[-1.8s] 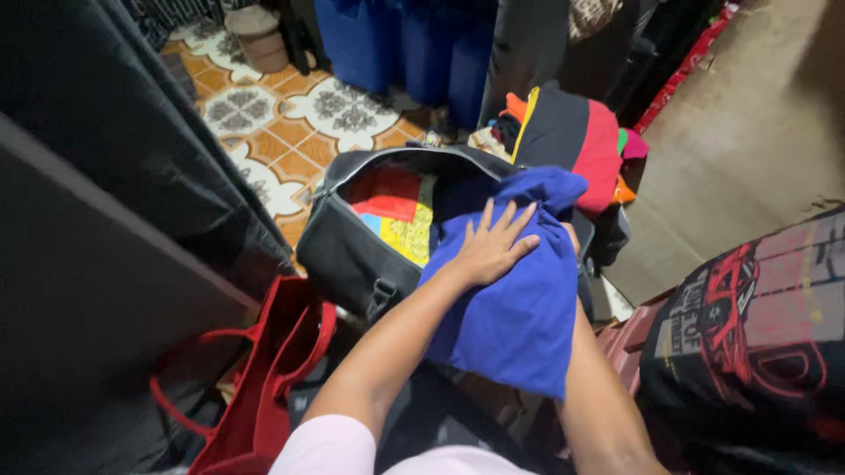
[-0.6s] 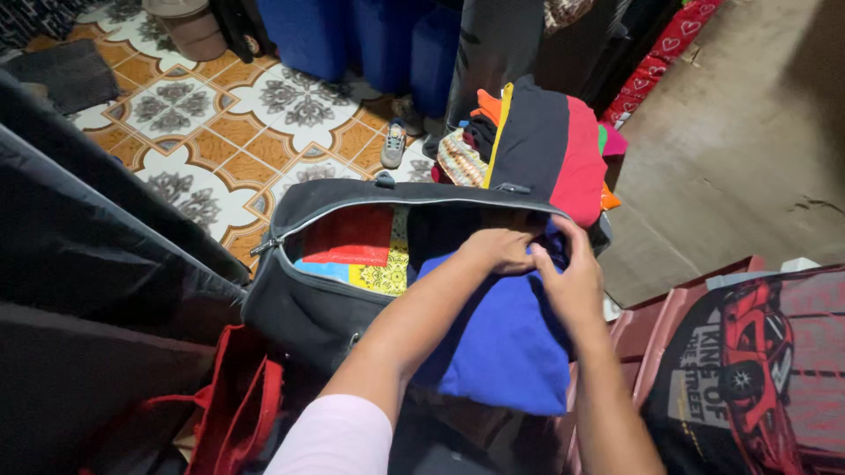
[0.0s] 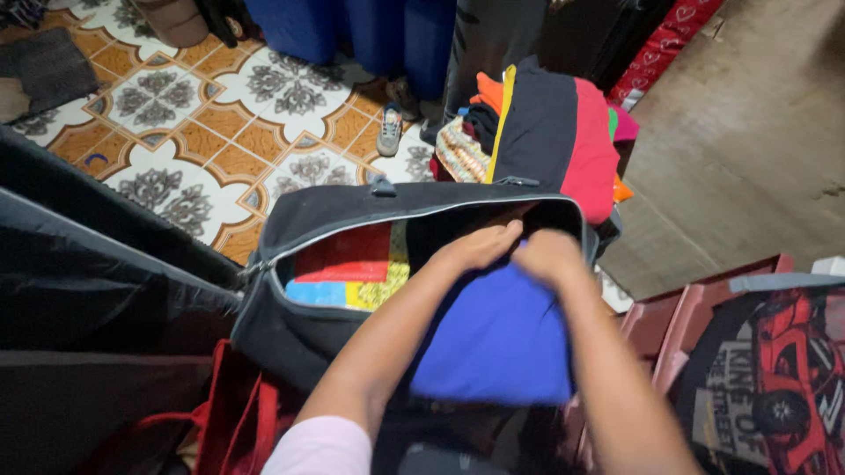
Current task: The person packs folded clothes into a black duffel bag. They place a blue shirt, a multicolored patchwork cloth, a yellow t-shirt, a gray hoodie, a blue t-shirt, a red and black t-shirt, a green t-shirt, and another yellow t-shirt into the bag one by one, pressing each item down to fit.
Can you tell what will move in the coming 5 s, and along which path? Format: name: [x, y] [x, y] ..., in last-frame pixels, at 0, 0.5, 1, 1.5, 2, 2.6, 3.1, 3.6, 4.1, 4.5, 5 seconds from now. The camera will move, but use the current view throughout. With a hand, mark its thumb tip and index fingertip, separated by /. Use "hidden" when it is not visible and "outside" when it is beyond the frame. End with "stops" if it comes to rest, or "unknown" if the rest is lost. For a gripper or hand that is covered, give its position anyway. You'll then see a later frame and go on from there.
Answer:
blue t-shirt: [499, 323] [527, 318] [537, 309] [530, 326] [500, 299] [493, 279] [531, 313] [519, 293] [515, 281] [503, 298] [528, 316]
black duffel bag: [396, 290] [396, 290] [423, 321] [428, 340] [426, 331] [419, 307] [438, 301] [438, 301] [438, 301] [438, 301] [438, 349]
left hand: [522, 223]/[532, 209] [544, 393]/[575, 337] [535, 299]/[545, 286] [550, 315]/[544, 299] [553, 366]/[571, 340] [565, 360]/[568, 351] [428, 308]/[424, 283] [444, 282]/[437, 269] [426, 251]/[421, 226] [443, 290]/[436, 269] [448, 424]/[433, 386]
right hand: [511, 244]/[534, 232] [599, 277]/[597, 255] [517, 362]/[520, 343] [546, 413]/[557, 394] [534, 422]/[541, 417] [516, 379]/[537, 407] [434, 293]/[446, 248] [486, 250]/[511, 235] [489, 222]/[491, 207] [475, 277]/[490, 235] [481, 369]/[459, 296]

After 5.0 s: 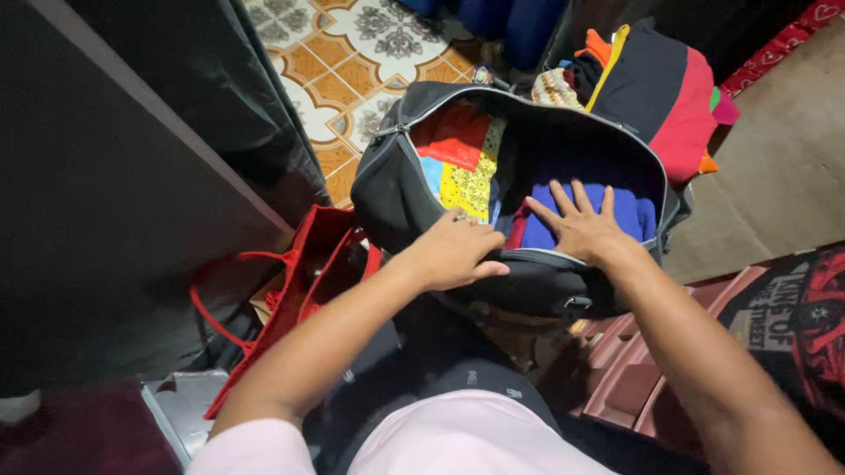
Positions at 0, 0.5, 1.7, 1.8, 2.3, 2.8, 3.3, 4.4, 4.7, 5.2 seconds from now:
blue t-shirt: [588, 214] [587, 195] [587, 195] [587, 195] [587, 195] [589, 201] [586, 197] hidden hidden hidden
red and black t-shirt: [654, 95] [654, 95] [654, 95] [654, 95] [654, 95] [654, 95] [650, 86] [594, 260] [612, 224] [612, 230]
black duffel bag: [512, 205] [507, 192] [507, 209] [507, 209] [498, 193] [502, 205] [501, 200] [411, 184] stops
left hand: [504, 272]/[495, 247] [509, 281]/[487, 267] [484, 210]/[475, 207] [484, 207]/[473, 206] [529, 105]/[549, 76] [598, 246]/[623, 218] [615, 256]/[595, 244] [472, 133]/[547, 131] [509, 125]/[557, 133] [613, 161]/[612, 126]
right hand: [529, 263]/[523, 199] [491, 178]/[473, 199] [502, 239]/[501, 230] [505, 243]/[502, 236] [602, 118]/[597, 106] [636, 175]/[665, 135] [671, 146]/[669, 153] [722, 157]/[682, 141] [675, 196]/[646, 196] [666, 202]/[629, 180]

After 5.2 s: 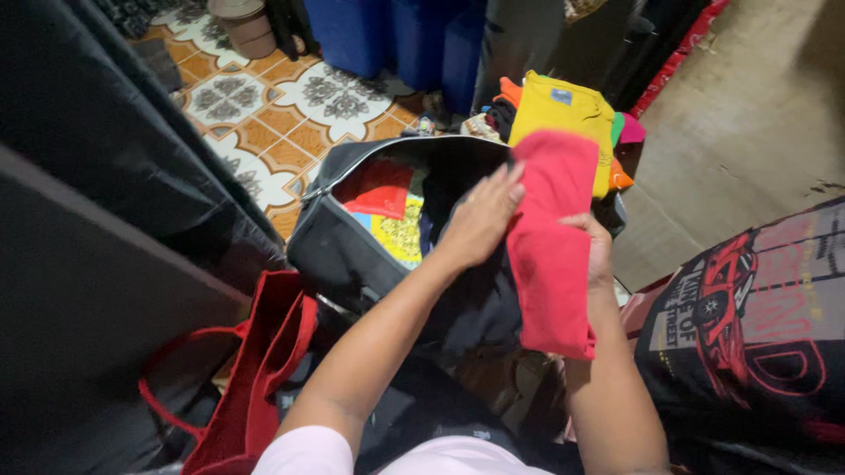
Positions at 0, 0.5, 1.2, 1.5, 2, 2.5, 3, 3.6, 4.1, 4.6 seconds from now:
red and black t-shirt: [515, 257] [506, 238] [490, 256] [497, 254] [502, 241] [508, 249] [492, 251] [503, 247] [503, 246] [506, 256]
black duffel bag: [416, 237] [416, 237] [416, 242] [417, 243] [419, 231] [424, 222] [417, 223] [433, 231] [431, 251] [424, 248]
left hand: [516, 194]/[512, 164] [524, 244]/[521, 198] [454, 185]/[438, 167] [528, 231]/[527, 204] [537, 242]/[546, 200] [557, 202]/[556, 199] [540, 219]/[545, 205] [543, 219]/[554, 205] [521, 227]/[529, 220] [546, 281]/[568, 276]
right hand: [573, 223]/[540, 208] [589, 190]/[572, 179] [548, 196]/[550, 175] [562, 195]/[559, 181] [565, 174]/[567, 169] [550, 176]/[553, 171] [546, 174]/[549, 169] [606, 246]/[612, 247] [511, 300]/[514, 284] [528, 321]/[532, 323]

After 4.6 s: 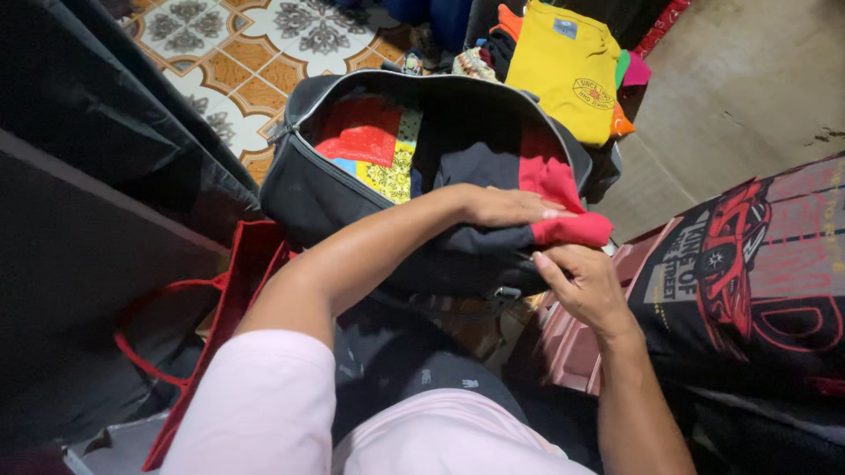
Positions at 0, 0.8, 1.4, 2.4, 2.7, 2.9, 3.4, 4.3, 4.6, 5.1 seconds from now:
red and black t-shirt: [515, 191] [503, 195] [506, 175] [488, 167] [489, 176] stops
left hand: [552, 221]/[574, 217] [563, 279]/[579, 275] [414, 204]/[414, 182] [431, 172]/[430, 144] [428, 214]/[417, 201] [427, 247]/[407, 222] [432, 251]/[419, 221] [398, 247]/[365, 225] [439, 238]/[411, 231] [415, 106]/[399, 106]
right hand: [533, 261]/[537, 263] [522, 238]/[543, 262] [517, 149]/[550, 142] [473, 141]/[490, 114] [445, 186]/[451, 147] [430, 221]/[429, 200] [531, 149]/[524, 155] [450, 207]/[460, 206] [412, 244]/[410, 243] [460, 120]/[456, 114]

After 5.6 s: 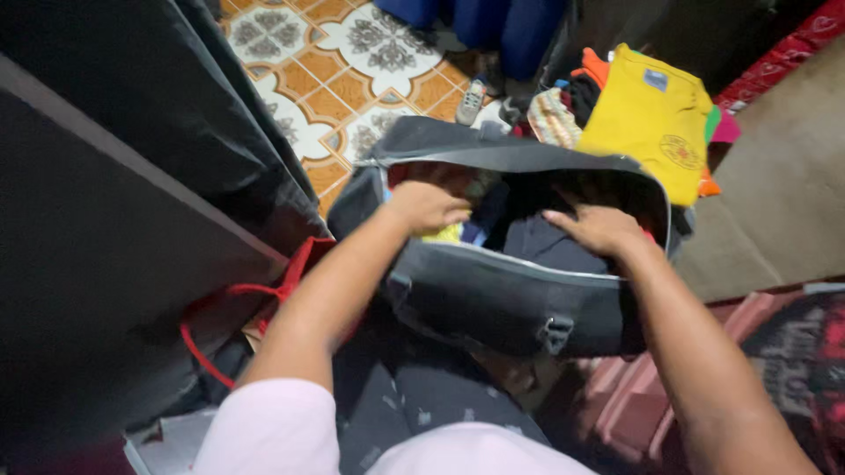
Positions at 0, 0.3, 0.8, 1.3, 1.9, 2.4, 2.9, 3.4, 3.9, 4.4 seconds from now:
red and black t-shirt: [568, 240] [554, 250] stops
yellow t-shirt: [650, 119] [650, 119] [650, 119] [650, 119] [642, 126] [749, 62] [558, 137] [432, 186] [399, 197] [402, 204]
green t-shirt: [713, 121] [713, 121] [713, 121] [713, 121] [713, 121] [713, 121] [713, 121] [653, 137] [646, 126] [738, 104]
left hand: [474, 221]/[474, 211] [496, 217]/[507, 195] [535, 205]/[539, 157] [591, 185]/[605, 148] [600, 208]/[615, 196] [703, 95]/outside unknown
right hand: [542, 219]/[561, 206] [558, 250]/[571, 212] [589, 233]/[596, 199] [694, 197]/[688, 202] [675, 170]/[666, 167] [824, 53]/[813, 17] [670, 171]/[657, 174] [643, 172]/[639, 176] [654, 164]/[645, 172] [807, 84]/[781, 72]

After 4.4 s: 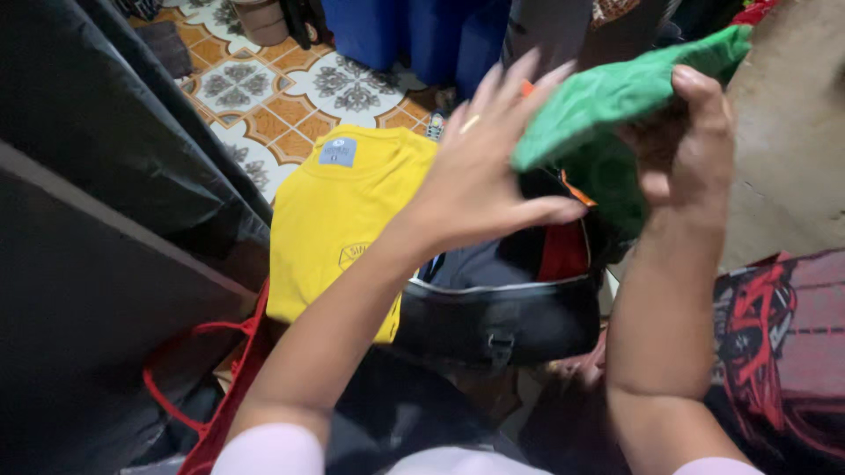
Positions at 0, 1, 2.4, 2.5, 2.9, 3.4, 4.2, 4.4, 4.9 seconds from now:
green t-shirt: [621, 106] [520, 254] [530, 267] [519, 268] [513, 275] [516, 287] [528, 283] [517, 284] [529, 274]
black duffel bag: [462, 284] [462, 284] [462, 284] [462, 284] [462, 284] [448, 247] [447, 253] [455, 254] [455, 254]
left hand: [557, 218]/[542, 87] [524, 301]/[546, 274] [542, 255]/[563, 220] [542, 257]/[559, 225] [545, 242]/[541, 234] [549, 229]/[546, 214] [566, 208]/[566, 201] [556, 212]/[557, 204] [537, 305]/[534, 243]
right hand: [686, 85]/[666, 76] [571, 232]/[562, 215] [601, 207]/[598, 165] [604, 206]/[596, 164] [644, 151]/[611, 127] [578, 186]/[584, 172] [573, 179]/[576, 166] [553, 195]/[551, 182] [559, 203]/[569, 199]

